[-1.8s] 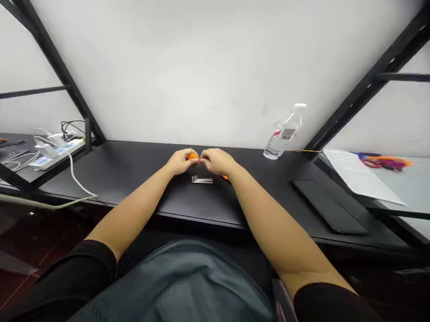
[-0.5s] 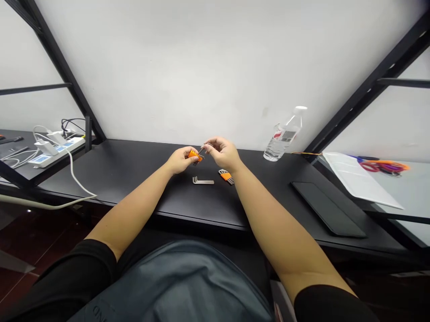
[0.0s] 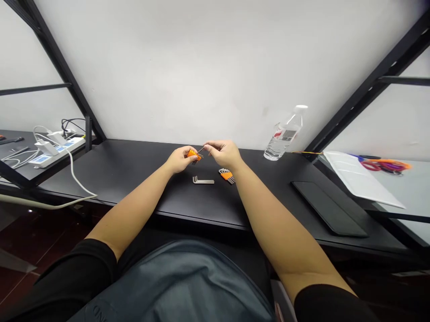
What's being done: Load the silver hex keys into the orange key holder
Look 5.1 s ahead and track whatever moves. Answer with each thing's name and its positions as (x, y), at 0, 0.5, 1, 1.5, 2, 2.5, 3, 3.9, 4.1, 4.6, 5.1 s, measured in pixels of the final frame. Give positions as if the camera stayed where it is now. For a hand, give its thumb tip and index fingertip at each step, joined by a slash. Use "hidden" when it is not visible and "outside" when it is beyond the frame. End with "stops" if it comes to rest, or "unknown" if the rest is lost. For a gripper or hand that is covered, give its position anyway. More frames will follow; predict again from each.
medium silver hex key: (203, 180) (203, 180) (203, 180) (201, 181) (203, 149) (202, 150) (202, 151) hidden hidden hidden hidden
long silver hex key: hidden hidden hidden hidden (203, 182) (203, 182) (203, 182) (203, 182) (199, 182) (202, 181) (203, 149)
right hand: (205, 147)/(203, 147) (201, 156)/(198, 157) (200, 167)/(204, 165) (205, 190)/(209, 185) (207, 145)/(207, 144) (203, 150)/(203, 148) (202, 150)/(203, 149) (201, 166)/(205, 162) (203, 185)/(205, 179) (205, 185)/(208, 184) (206, 148)/(204, 145)

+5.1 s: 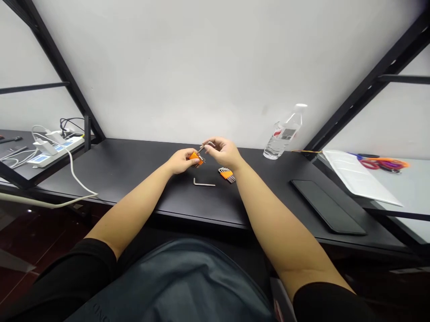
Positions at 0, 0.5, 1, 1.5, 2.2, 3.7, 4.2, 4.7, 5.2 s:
long silver hex key: (202, 148) (202, 147) (198, 153) (200, 156) (202, 154) hidden hidden hidden hidden
largest silver hex key: (203, 184) (203, 184) (203, 184) (203, 184) (203, 184) (203, 184) (196, 170) (204, 149) (203, 152)
right hand: (205, 146)/(203, 144) (204, 147)/(200, 145) (197, 154)/(195, 149) (198, 159)/(204, 164) (203, 160)/(206, 162) (205, 178)/(208, 176) (200, 178)/(201, 177) (208, 149)/(204, 148) (208, 149)/(209, 153)

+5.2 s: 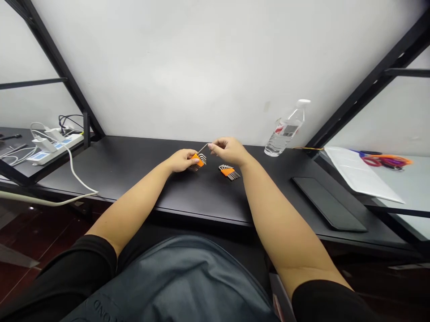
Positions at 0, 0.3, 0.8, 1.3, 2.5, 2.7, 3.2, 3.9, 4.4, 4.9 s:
orange hex key holder: (198, 160) (198, 160) (197, 164) (191, 169) (192, 172) (193, 171) (190, 170) (190, 168) (190, 168) hidden
orange hex key holder: (228, 172) (228, 172) (228, 172) (228, 172) (227, 171) (227, 171) (209, 171) (210, 173) (213, 169) (216, 151)
left hand: (203, 160)/(202, 161) (204, 160)/(203, 161) (202, 161)/(199, 161) (194, 161)/(188, 162) (197, 171)/(197, 165) (195, 175)/(194, 167) (191, 157)/(189, 157) (193, 165)/(190, 160) (199, 152)/(199, 152) (214, 152)/(213, 154)
right hand: (208, 145)/(209, 150) (205, 151)/(206, 155) (211, 150)/(213, 157) (221, 170)/(236, 171) (219, 168)/(233, 171) (221, 169)/(234, 171) (206, 167)/(211, 166) (209, 179)/(215, 173) (208, 164)/(216, 170) (214, 138)/(216, 142)

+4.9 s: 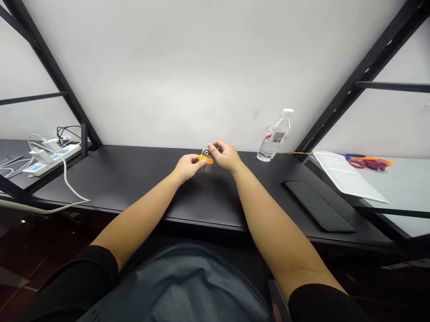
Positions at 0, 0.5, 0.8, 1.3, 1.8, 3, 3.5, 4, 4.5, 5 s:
bunch of large hex keys: (208, 155) (207, 160) (207, 160) (207, 159) (216, 154) (219, 168) stops
bunch of small hex keys: hidden hidden hidden hidden (205, 174) (202, 169) (202, 169) (203, 166) (226, 153) (241, 174)
right hand: (208, 146)/(210, 150) (205, 152)/(210, 163) (207, 153)/(209, 164) (206, 155)/(209, 164) (219, 142)/(225, 156) (219, 171)/(225, 173) (217, 164)/(217, 162) (205, 156)/(208, 164) (227, 147)/(230, 154) (237, 169)/(247, 175)

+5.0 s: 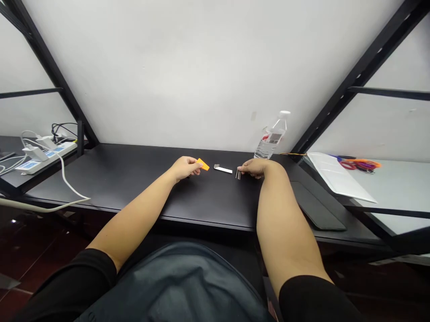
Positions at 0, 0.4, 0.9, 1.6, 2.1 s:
right hand: (235, 169)/(244, 174) (236, 167)/(247, 173) (242, 168)/(250, 172) (244, 176)/(248, 177) unknown

